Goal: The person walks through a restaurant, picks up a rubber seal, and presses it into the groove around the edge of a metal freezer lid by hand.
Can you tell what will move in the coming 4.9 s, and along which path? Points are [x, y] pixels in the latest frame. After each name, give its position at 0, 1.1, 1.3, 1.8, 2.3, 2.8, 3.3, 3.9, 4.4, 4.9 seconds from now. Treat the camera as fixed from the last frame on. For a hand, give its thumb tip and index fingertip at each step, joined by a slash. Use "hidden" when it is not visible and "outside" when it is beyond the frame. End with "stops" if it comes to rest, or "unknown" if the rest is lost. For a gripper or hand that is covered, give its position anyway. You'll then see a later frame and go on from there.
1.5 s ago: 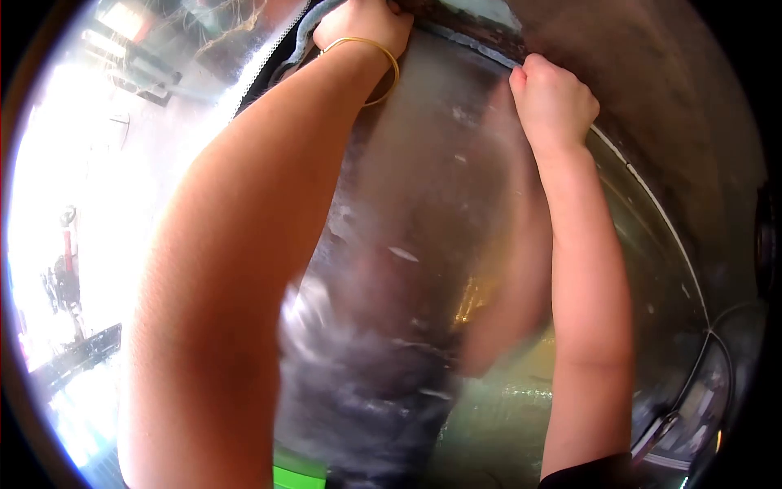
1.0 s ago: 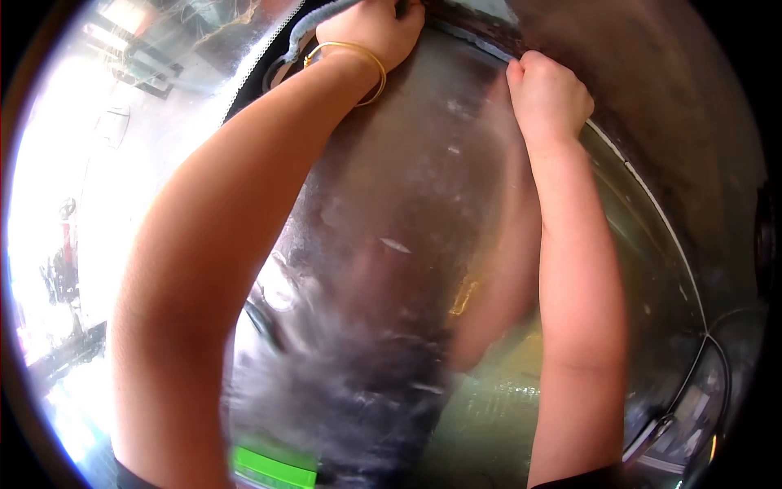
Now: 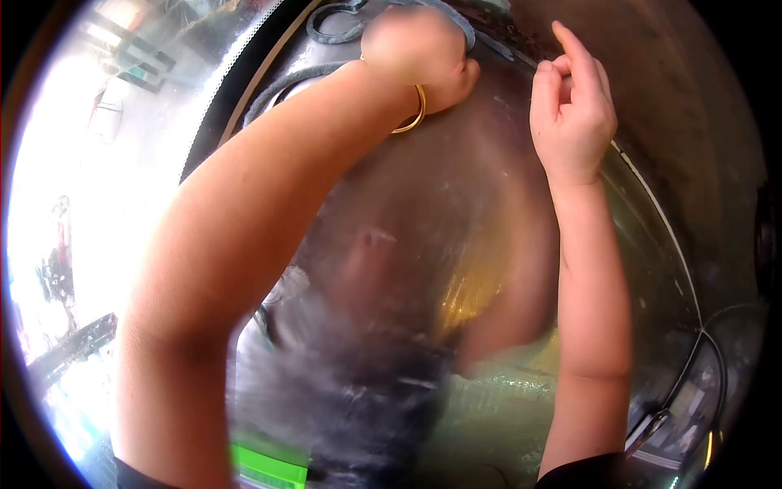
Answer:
grey rubber seal strip: [446, 12] [472, 22] [474, 24] [436, 109] [594, 253] [623, 335] [594, 353] [588, 352] [612, 284] [568, 122]
left hand: [459, 57]/[435, 42] [481, 70]/[462, 43] [484, 72]/[461, 48] [558, 212]/[556, 191] [449, 415]/[468, 410] [458, 356]/[498, 342] [579, 373]/[594, 331] [563, 347]/[565, 327] [575, 276]/[572, 243] [529, 72]/[510, 54]
right hand: [540, 64]/[539, 32] [522, 83]/[511, 54] [505, 78]/[503, 48] [640, 126]/[579, 109] [683, 351]/[669, 346] [626, 348]/[644, 319] [597, 354]/[606, 343] [615, 338]/[618, 327] [622, 310]/[645, 290] [599, 165]/[607, 160]

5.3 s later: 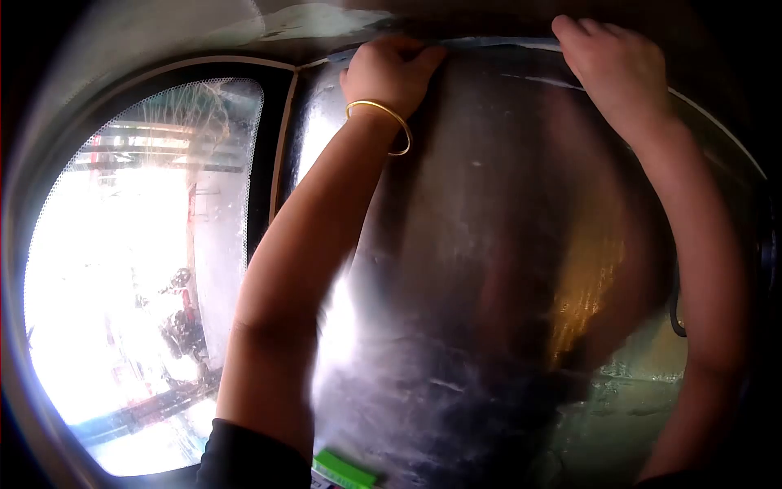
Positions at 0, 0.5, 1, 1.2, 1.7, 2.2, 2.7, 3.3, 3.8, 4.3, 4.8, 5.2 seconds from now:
grey rubber seal strip: [513, 42] [517, 44] [516, 47] [513, 48] [537, 48] [557, 49] [563, 50] [579, 55] [585, 64] [584, 65] [642, 76] [676, 93]
left hand: [440, 50]/[418, 47] [446, 42]/[426, 40] [441, 42]/[419, 40] [437, 45]/[410, 37] [433, 46]/[407, 42] [508, 69]/[489, 45] [515, 72]/[499, 52] [581, 101]/[534, 42] [585, 95]/[535, 37] [584, 97]/[538, 37] [577, 95]/[549, 42] [577, 93]/[550, 41]
right hand: [572, 38]/[571, 31] [590, 52]/[582, 46] [581, 64]/[587, 70] [581, 63]/[588, 68] [607, 61]/[611, 67] [610, 56]/[616, 64] [619, 65]/[620, 71] [619, 62]/[620, 71] [617, 61]/[614, 53] [620, 64]/[625, 70] unknown

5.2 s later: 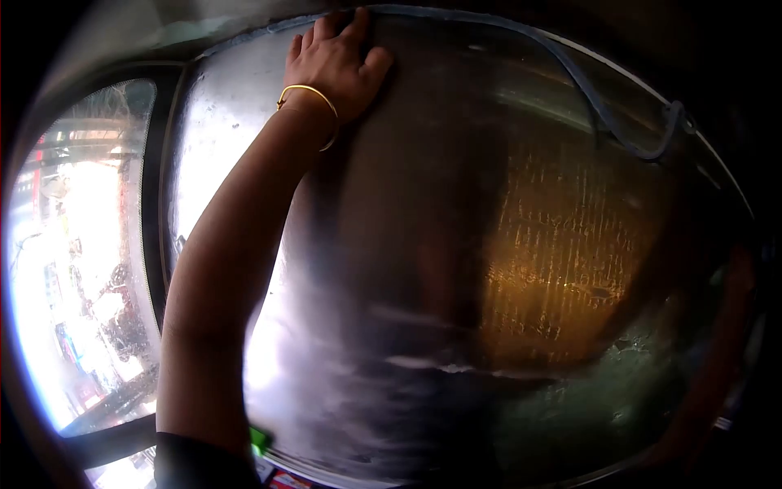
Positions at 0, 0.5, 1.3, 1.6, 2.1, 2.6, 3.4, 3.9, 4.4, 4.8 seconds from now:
grey rubber seal strip: [513, 26] [441, 14] [463, 14] [466, 14] [493, 18] [544, 52] [609, 114] [638, 92] [635, 103] [623, 88]
left hand: [376, 46]/[360, 7] [380, 48]/[354, 7] [438, 59]/[419, 8] [449, 60]/[423, 8] [475, 56]/[440, 3] [545, 87]/[520, 41] [581, 97]/[573, 62] [581, 101]/[575, 51] stops
right hand: [747, 242]/[747, 244] [561, 57]/[573, 49] [576, 45]/[579, 46] [575, 42]/[578, 43] [575, 41]/[578, 43] [571, 45]/[578, 48] [635, 147]/[639, 137] [720, 174]/[720, 176] [727, 175]/[729, 165] [647, 114]/[652, 111]

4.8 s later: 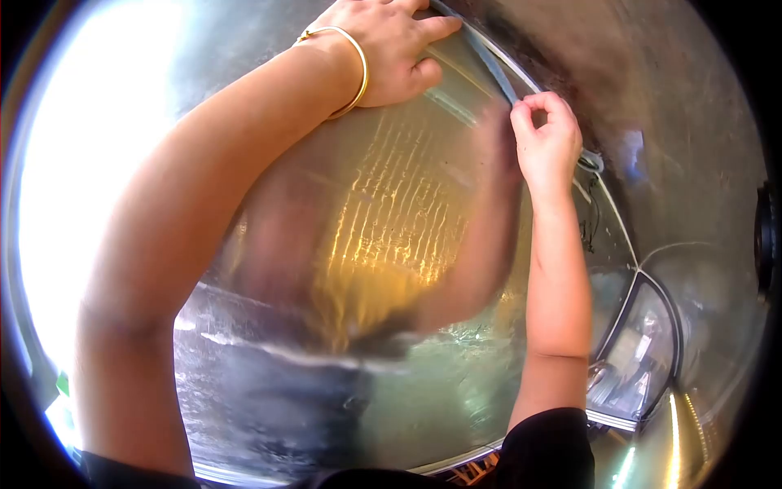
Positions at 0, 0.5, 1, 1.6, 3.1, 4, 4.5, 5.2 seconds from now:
grey rubber seal strip: [491, 64] [493, 53] [499, 55] [495, 50] [502, 51] [530, 78] [555, 109] [557, 114]
left hand: [430, 59]/[444, 10] [432, 65]/[445, 15] [455, 53]/[449, 24] [460, 88]/[456, 29] [468, 79]/[476, 27] [510, 121]/[529, 76] [535, 146]/[552, 100] [534, 148]/[555, 107]
right hand: [516, 101]/[524, 101] [523, 94]/[531, 95] [530, 88]/[532, 81] [533, 92]/[531, 82] [533, 101]/[540, 83] [553, 106]/[561, 125] [573, 145]/[580, 143] [557, 169]/[575, 139]

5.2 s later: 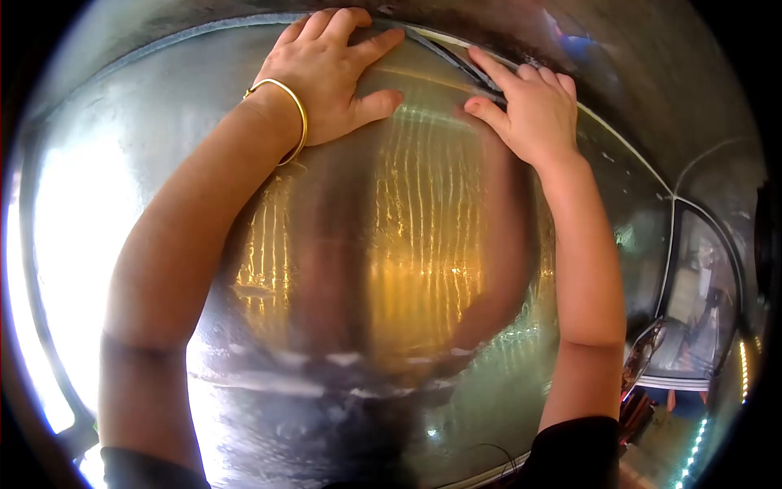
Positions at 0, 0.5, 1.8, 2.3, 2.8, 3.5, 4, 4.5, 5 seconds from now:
grey rubber seal strip: [413, 35] [431, 43] [445, 50] [441, 50] [436, 73] [447, 46] [452, 43] [455, 44] [447, 41]
left hand: [389, 92]/[396, 29] [385, 99]/[386, 32] [419, 99]/[423, 42] [420, 106]/[421, 44] [410, 117]/[412, 57] [420, 98]/[415, 30] [443, 97]/[422, 29] [493, 116]/[491, 67] [505, 115]/[501, 62]
right hand: [466, 104]/[477, 55] [547, 101]/[547, 97] [569, 101]/[566, 108] [644, 176]/[636, 182] [560, 127]/[564, 93] [571, 97]/[571, 102] [551, 86]/[556, 95] [550, 85]/[559, 101] [533, 109]/[551, 88]

